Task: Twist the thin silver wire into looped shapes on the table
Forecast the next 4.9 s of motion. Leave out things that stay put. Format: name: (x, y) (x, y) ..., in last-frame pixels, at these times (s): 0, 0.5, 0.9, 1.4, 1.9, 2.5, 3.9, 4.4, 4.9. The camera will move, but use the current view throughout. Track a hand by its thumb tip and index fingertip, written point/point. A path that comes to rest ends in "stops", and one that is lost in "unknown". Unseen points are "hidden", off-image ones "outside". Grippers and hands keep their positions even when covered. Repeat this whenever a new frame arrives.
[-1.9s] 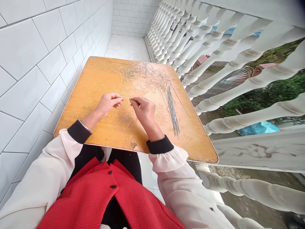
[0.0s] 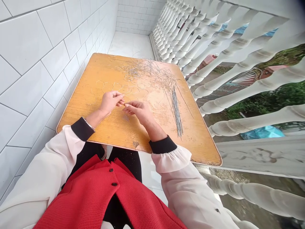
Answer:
thin silver wire: (124, 103) (125, 103) (124, 101) (131, 104) (131, 107) (134, 105) (163, 99) (165, 99) (154, 103)
left hand: (124, 96)/(124, 98) (125, 95)/(124, 97) (123, 96)/(124, 98) (128, 105)/(128, 106) (126, 112)/(128, 111) (122, 104)/(122, 104) (123, 106)/(123, 108) (125, 108)/(125, 109) (147, 107)/(148, 110)
right hand: (123, 103)/(125, 108) (123, 106)/(124, 108) (124, 103)/(124, 104) (132, 96)/(134, 102) (133, 100)/(134, 102) (142, 101)/(141, 103) (168, 96)/(164, 93) (169, 97)/(168, 98) (156, 101)/(155, 102)

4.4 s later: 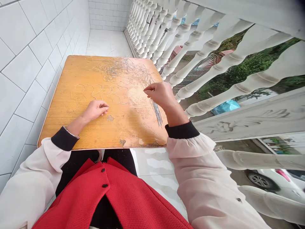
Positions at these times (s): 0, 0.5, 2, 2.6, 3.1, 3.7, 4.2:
thin silver wire: (142, 94) (134, 99) stops
left hand: (107, 109)/(109, 110) (129, 104)/(130, 106) (132, 103)/(136, 103) (134, 103)/(135, 107) (134, 102)/(137, 104) (130, 99)/(131, 101) (130, 99)/(132, 101)
right hand: (145, 92)/(144, 93) (136, 97)/(135, 98) (135, 95)/(139, 96) (135, 96)/(138, 97) (136, 96)/(139, 97) (136, 92)/(137, 94) (137, 91)/(139, 94)

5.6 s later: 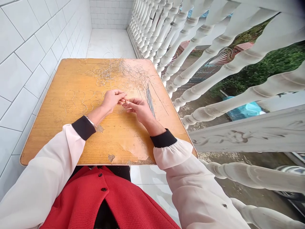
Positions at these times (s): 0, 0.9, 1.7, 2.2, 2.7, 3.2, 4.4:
thin silver wire: (125, 100) (125, 101) (129, 99) (128, 99) (129, 99) (128, 105) (131, 108)
left hand: (126, 94)/(125, 96) (125, 91)/(125, 94) (128, 93)/(127, 95) (128, 93)/(127, 95) (130, 94)/(129, 97) (125, 104)/(125, 105) (127, 113)/(129, 117)
right hand: (125, 102)/(125, 103) (122, 105)/(125, 106) (128, 99)/(129, 102) (126, 100)/(127, 103) (127, 99)/(131, 103) (129, 99)/(133, 103) (128, 103)/(132, 106)

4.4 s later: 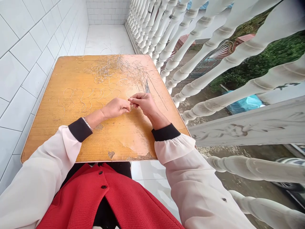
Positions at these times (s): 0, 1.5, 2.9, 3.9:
left hand: (126, 110)/(128, 114) (127, 107)/(127, 108) (125, 107)/(129, 107) (125, 107)/(128, 110)
right hand: (127, 100)/(131, 102) (131, 96)/(134, 99) (131, 94)/(132, 97) (131, 98)/(129, 99)

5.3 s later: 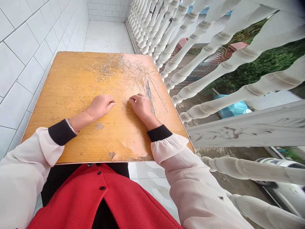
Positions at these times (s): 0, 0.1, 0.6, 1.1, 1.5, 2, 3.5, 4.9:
thin silver wire: (127, 102) (126, 102) (133, 99) (131, 109) (141, 82) (139, 92) (141, 90) (134, 99)
left hand: (114, 104)/(114, 106) (110, 104)/(111, 107) (102, 108)/(104, 111) (96, 112)/(98, 115) (89, 114)/(91, 118) (90, 118)/(92, 121) (75, 105)/(76, 106) (80, 107)/(80, 108)
right hand: (131, 99)/(128, 102) (130, 100)/(128, 102) (136, 97)/(133, 99) (135, 109)/(134, 110) (143, 66)/(145, 79) (140, 89)/(139, 90) (141, 85)/(141, 87) (136, 96)/(134, 99)

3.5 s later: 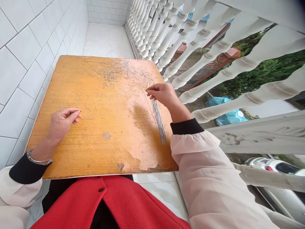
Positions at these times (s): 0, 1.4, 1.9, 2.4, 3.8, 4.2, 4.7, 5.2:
thin silver wire: (146, 96) (138, 105) (132, 105) (135, 97) (134, 96) (134, 96) (129, 94) (132, 96)
left hand: (80, 113)/(80, 113) (84, 115)/(84, 115) (115, 93)/(115, 94) (128, 90)/(131, 91) (133, 89)/(132, 92) (130, 91)/(132, 91) (123, 84)/(125, 85) (131, 92)/(131, 92)
right hand: (145, 91)/(145, 93) (140, 102)/(139, 105) (135, 105)/(133, 107) (139, 105)/(135, 104) (137, 100)/(137, 98) (137, 99)/(138, 97) stops

